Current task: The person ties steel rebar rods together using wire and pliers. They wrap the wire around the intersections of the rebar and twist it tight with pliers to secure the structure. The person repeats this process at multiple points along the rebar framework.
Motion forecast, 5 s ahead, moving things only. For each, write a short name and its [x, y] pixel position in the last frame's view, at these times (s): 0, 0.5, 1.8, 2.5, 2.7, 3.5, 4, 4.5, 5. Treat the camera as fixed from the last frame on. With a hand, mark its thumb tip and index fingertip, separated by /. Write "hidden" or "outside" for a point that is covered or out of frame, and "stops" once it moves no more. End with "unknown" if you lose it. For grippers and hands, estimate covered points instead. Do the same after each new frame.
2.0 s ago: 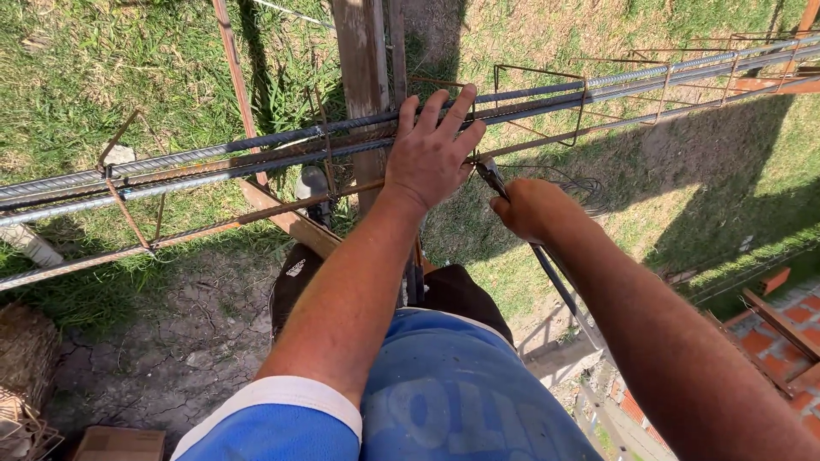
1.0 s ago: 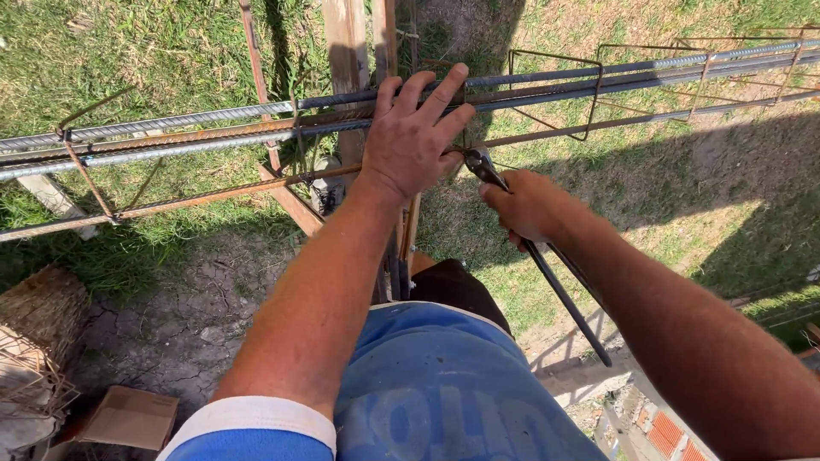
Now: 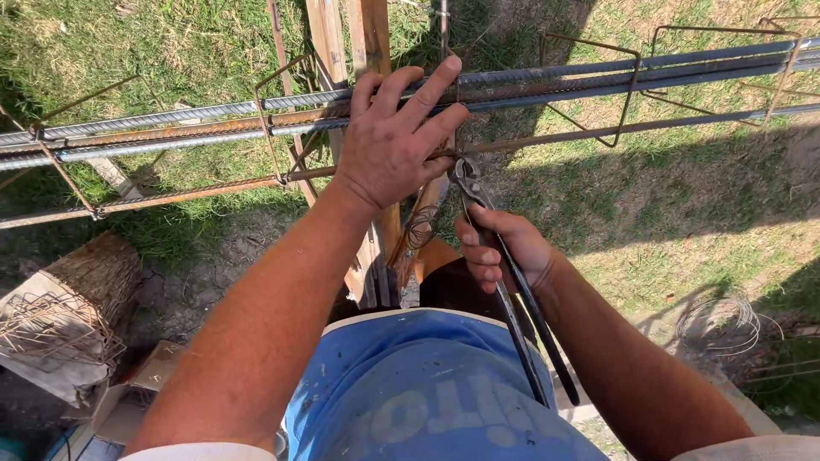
long-handled steel pliers: [510, 275] [520, 279] [520, 287] [504, 287] [506, 288] [510, 301] [513, 282] [512, 282] [509, 272]
small coil of tie wire: [420, 227] [437, 220] [452, 250] [421, 260] [392, 241] [374, 231] stops
left hand: [445, 157]/[458, 111] [442, 157]/[459, 112] [625, 393]/[609, 392] [522, 429]/[534, 401] [517, 445]/[532, 405] [571, 426]/[586, 432] [564, 435]/[600, 457] [549, 426]/[585, 446] [551, 422]/[600, 436]
right hand: [472, 208]/[471, 239] [480, 236]/[459, 241] [477, 224]/[466, 236] [455, 234]/[490, 258] [468, 246]/[470, 260] [457, 223]/[449, 248] [476, 238]/[467, 237] [477, 231]/[465, 239] [475, 213]/[459, 236]

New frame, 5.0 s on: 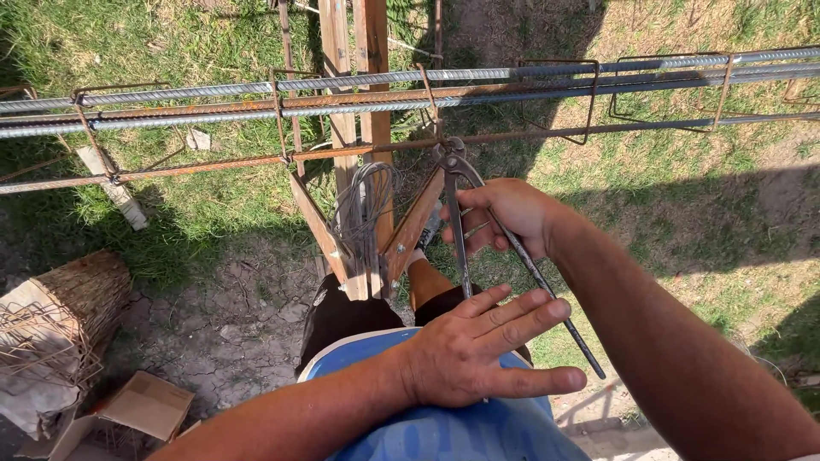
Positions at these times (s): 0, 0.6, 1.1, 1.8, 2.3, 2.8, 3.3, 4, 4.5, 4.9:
long-handled steel pliers: [489, 250] [489, 252] [496, 252] [480, 251] [490, 255] [482, 255] [498, 258] [491, 256] [494, 259] [472, 259]
small coil of tie wire: [365, 205] [365, 205] [407, 138] [540, 185] [453, 203] [367, 220] [384, 189] [548, 182] [543, 185] [472, 208]
left hand: [527, 368]/[574, 377] [558, 350]/[597, 346] [529, 388]/[546, 360] [534, 400]/[568, 370] [551, 361]/[542, 350] [514, 405]/[497, 385] [588, 351]/[567, 352] [556, 427]/[590, 371] [552, 375]/[579, 354] [541, 404]/[506, 375]
right hand: [457, 193]/[443, 216] [456, 192]/[453, 219] [452, 188]/[466, 209] [439, 202]/[437, 214] [448, 200]/[443, 216] [441, 205]/[445, 213] [445, 192]/[443, 207] [441, 196]/[444, 209] [436, 200]/[445, 215] [429, 190]/[429, 211]

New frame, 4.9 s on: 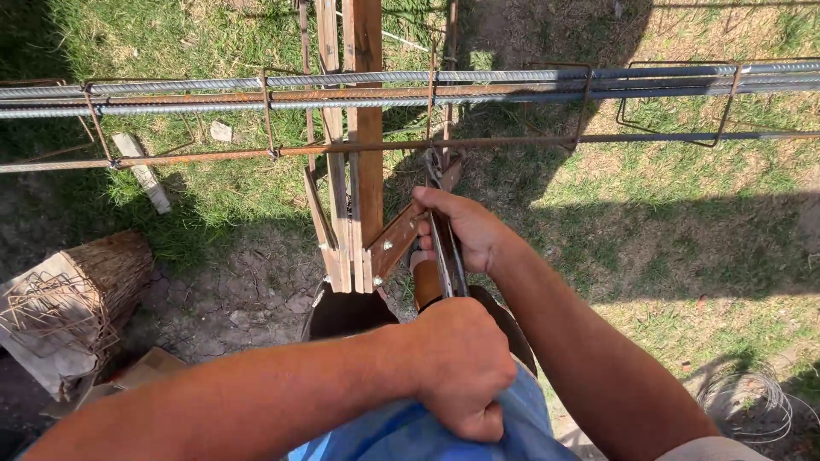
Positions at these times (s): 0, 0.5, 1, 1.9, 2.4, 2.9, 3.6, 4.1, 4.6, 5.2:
long-handled steel pliers: [450, 262] [449, 267] [464, 266] [453, 269] [468, 270] [478, 271] [430, 283] [471, 282] [459, 282] [426, 283]
small coil of tie wire: [454, 212] [369, 234] [353, 227] [546, 175] hidden hidden [377, 242] [370, 207] [365, 192] [521, 183]
left hand: [498, 413]/[473, 381] [517, 429]/[483, 382] [516, 412]/[533, 393] [500, 443]/[501, 390] [551, 417]/[509, 389] [582, 409]/[542, 379] [461, 356]/[426, 343] [490, 344]/[444, 328] [490, 369]/[491, 305] [447, 335]/[445, 324]
right hand: [416, 191]/[416, 212] [415, 204]/[414, 218] [426, 205]/[432, 212] [423, 209]/[423, 217] [436, 207]/[431, 218] [424, 212]/[441, 220] [409, 228]/[418, 258] [438, 290]/[416, 269] [427, 290]/[429, 286] [421, 277]/[410, 267]

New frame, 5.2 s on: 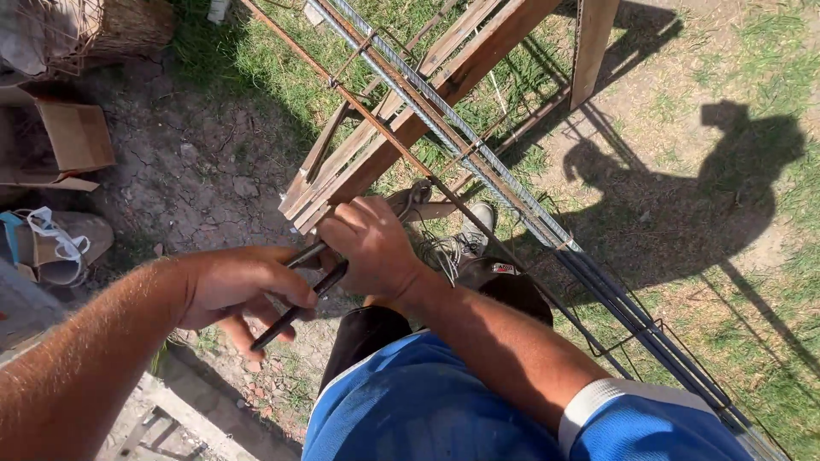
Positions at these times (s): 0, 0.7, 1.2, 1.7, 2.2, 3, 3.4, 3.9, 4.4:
long-handled steel pliers: [333, 259] [341, 268] [442, 317] [578, 315] [577, 227] [538, 192] [548, 206] [510, 205] [343, 194]
small coil of tie wire: [448, 256] [364, 178] [432, 263] [432, 263] [432, 263] hidden hidden [405, 183] [193, 234]
left hand: [311, 301]/[319, 294] [304, 299]/[310, 282] [423, 144]/[425, 140] [479, 120]/[458, 123] [494, 149]/[466, 136] [503, 139]/[464, 131] [493, 140]/[469, 146] [382, 226]/[424, 146] [193, 240]/[190, 206]
right hand: [335, 252]/[334, 239] [349, 244]/[357, 233] [428, 341]/[451, 323] [537, 324]/[562, 319] [523, 230]/[541, 226] [516, 200]/[510, 173] [519, 205]/[512, 183] [481, 210]/[474, 187] [276, 245]/[266, 165]

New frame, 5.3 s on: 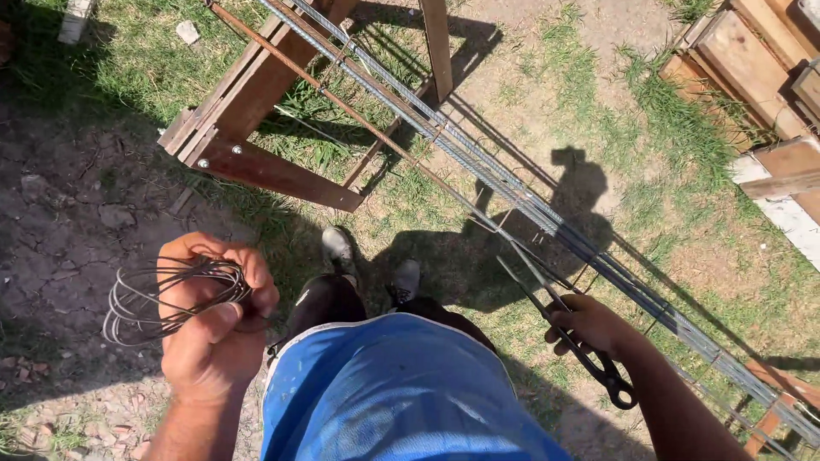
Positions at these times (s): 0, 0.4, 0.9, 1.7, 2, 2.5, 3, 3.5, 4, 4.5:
long-handled steel pliers: [573, 330] [592, 326] [542, 260] [536, 250] stops
small coil of tie wire: [173, 298] [114, 290] [159, 271] [324, 223] [260, 294] [214, 355] [227, 350] [357, 400] [380, 355] [329, 201]
left hand: [230, 314]/[217, 254] [156, 306]/[159, 264] [196, 298]/[181, 249] [344, 208]/[328, 197] [258, 337]/[229, 278] [189, 392]/[147, 414] [194, 370]/[163, 388] [331, 425]/[318, 423] [488, 336]/[455, 341] [405, 174]/[410, 125]
right hand: [553, 315]/[549, 316] [574, 309]/[573, 316] [540, 279]/[545, 282] [455, 286]/[436, 299] [441, 281]/[459, 315] [391, 387]/[408, 375] [398, 434]/[472, 438] outside [522, 284]/[496, 283] [463, 148]/[452, 140]

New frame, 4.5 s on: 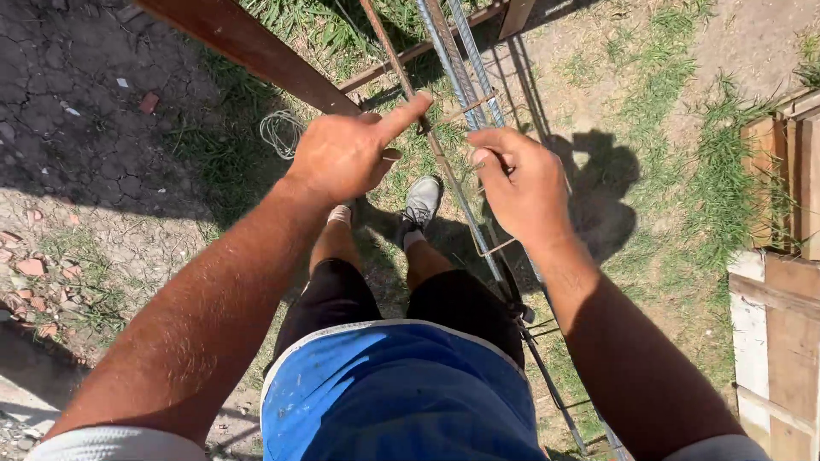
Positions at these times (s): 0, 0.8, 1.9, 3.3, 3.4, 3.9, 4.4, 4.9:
small coil of tie wire: [282, 133] [329, 60] [331, 64] [241, 254] [251, 237] hidden hidden hidden
left hand: [392, 150]/[426, 91] [406, 132]/[419, 123] [402, 136]/[433, 120] [316, 185]/[325, 172] [325, 179]/[333, 166] [400, 142]/[402, 134] [410, 148]/[422, 126] [429, 134]/[418, 134]
right hand: [480, 157]/[472, 139] [440, 171]/[442, 153] [436, 180]/[441, 151] [450, 127]/[458, 118] [447, 126]/[457, 120] [442, 123]/[450, 116] [443, 118]/[447, 109] [456, 105]/[465, 107]

